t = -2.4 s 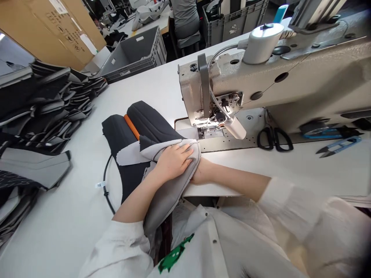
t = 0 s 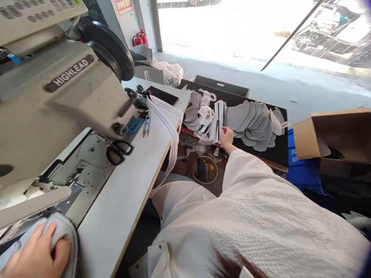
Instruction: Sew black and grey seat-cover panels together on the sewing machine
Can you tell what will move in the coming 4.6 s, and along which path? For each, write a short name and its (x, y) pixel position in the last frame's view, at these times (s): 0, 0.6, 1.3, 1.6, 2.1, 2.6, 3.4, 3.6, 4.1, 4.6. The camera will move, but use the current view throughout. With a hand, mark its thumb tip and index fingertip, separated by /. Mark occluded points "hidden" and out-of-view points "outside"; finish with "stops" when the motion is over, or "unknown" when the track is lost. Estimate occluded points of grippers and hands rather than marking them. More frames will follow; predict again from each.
large black and grey seat cover with orange stripe: hidden (24, 277) outside outside outside outside outside outside outside outside
long pale strip with black edge: (222, 120) (206, 111) outside outside outside (109, 258) (109, 248) (98, 266) outside (100, 237)
right hand: (217, 132)/(220, 130) (194, 131)/(196, 135) outside (61, 257)/(77, 252) (78, 219)/(76, 217) (77, 219)/(82, 215) (76, 219)/(84, 214) (71, 219)/(79, 211) (67, 220)/(64, 215) (82, 221)/(96, 215)

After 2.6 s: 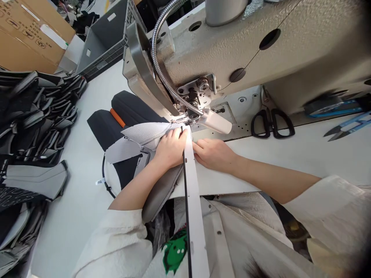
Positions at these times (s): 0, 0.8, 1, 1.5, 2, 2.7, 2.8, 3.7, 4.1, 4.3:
large black and grey seat cover with orange stripe: (141, 147) (139, 145) (136, 143) (135, 143) (134, 150) (132, 153) (133, 157) (132, 145) (131, 139) (129, 135)
long pale strip with black edge: (192, 197) (197, 192) (185, 191) (166, 186) (197, 178) (182, 167) (187, 170) (189, 144) (187, 135) (187, 131)
left hand: (185, 143)/(186, 130) (189, 150)/(188, 131) (184, 151)/(186, 136) (180, 145)/(186, 135) (188, 145)/(188, 133) (185, 162)/(189, 149) (188, 163)/(190, 149) (189, 162)/(191, 147) (189, 151)/(190, 141) (186, 143)/(189, 139)
right hand: (195, 151)/(195, 149) (194, 150)/(196, 150) (191, 146)/(194, 144) (189, 144)/(188, 138) (198, 157)/(203, 160) (173, 198)/(171, 197) (183, 199)/(184, 201) (197, 175)/(194, 172) (195, 169)/(190, 155) (194, 161)/(188, 148)

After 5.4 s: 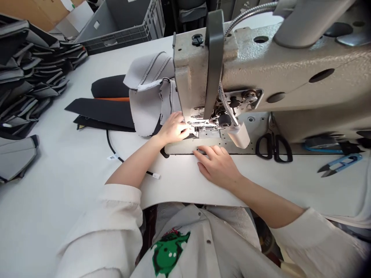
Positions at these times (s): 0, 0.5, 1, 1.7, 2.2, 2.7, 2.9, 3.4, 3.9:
large black and grey seat cover with orange stripe: (136, 104) (124, 101) (134, 101) (33, 266) (114, 180) (103, 188) (96, 194) outside outside
left hand: (190, 128)/(191, 129) (185, 128)/(188, 126) (145, 123)/(133, 104) (114, 198)/(107, 195) (123, 125)/(121, 116) (124, 133)/(124, 124) (126, 139)/(127, 130) (19, 172)/(13, 167) outside
right hand: (200, 161)/(195, 152) (200, 161)/(194, 153) (198, 159)/(194, 150) (172, 169)/(161, 162) (158, 207)/(143, 204) (161, 248)/(149, 249) (119, 184)/(110, 180) (95, 165)/(95, 150) (86, 164)/(81, 155)

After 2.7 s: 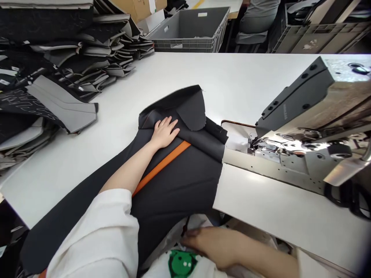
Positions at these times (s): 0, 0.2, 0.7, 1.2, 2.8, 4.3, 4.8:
large black and grey seat cover with orange stripe: (162, 174) (163, 178) (95, 166) (79, 169) hidden (132, 171) (132, 171)
curved black panel with grey backing: hidden hidden hidden outside hidden (245, 171) (222, 154)
rounded grey panel: hidden hidden hidden hidden (295, 266) outside (167, 184)
left hand: (178, 128)/(177, 120) (178, 134)/(179, 126) (81, 131)/(79, 125) outside unknown
right hand: (197, 256)/(182, 251) (192, 178)/(177, 169) (147, 148)/(148, 135) (137, 144)/(134, 134) outside/(297, 276) outside (206, 168)/(202, 153)

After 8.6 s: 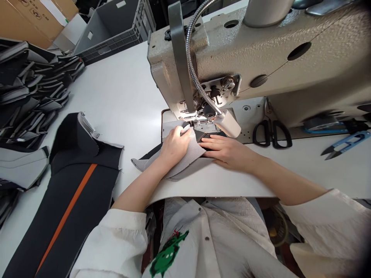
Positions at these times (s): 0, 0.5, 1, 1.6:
curved black panel with grey backing: (181, 149) (181, 149) (159, 138) (152, 119)
rounded grey panel: (177, 157) (179, 156) (177, 152) (164, 141)
left hand: (189, 138)/(191, 132) (189, 135)/(192, 132) (205, 157)/(195, 136) (187, 142)/(195, 132)
right hand: (210, 157)/(199, 157) (215, 152)/(202, 154) (192, 171)/(188, 177) (162, 171)/(158, 154)

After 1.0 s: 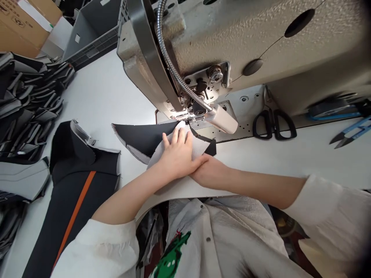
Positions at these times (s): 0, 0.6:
curved black panel with grey backing: (154, 139) (145, 120)
rounded grey panel: (174, 152) (160, 142)
left hand: (204, 155)/(192, 134) (183, 140)/(191, 129)
right hand: (191, 171)/(188, 177) (161, 173)/(156, 155)

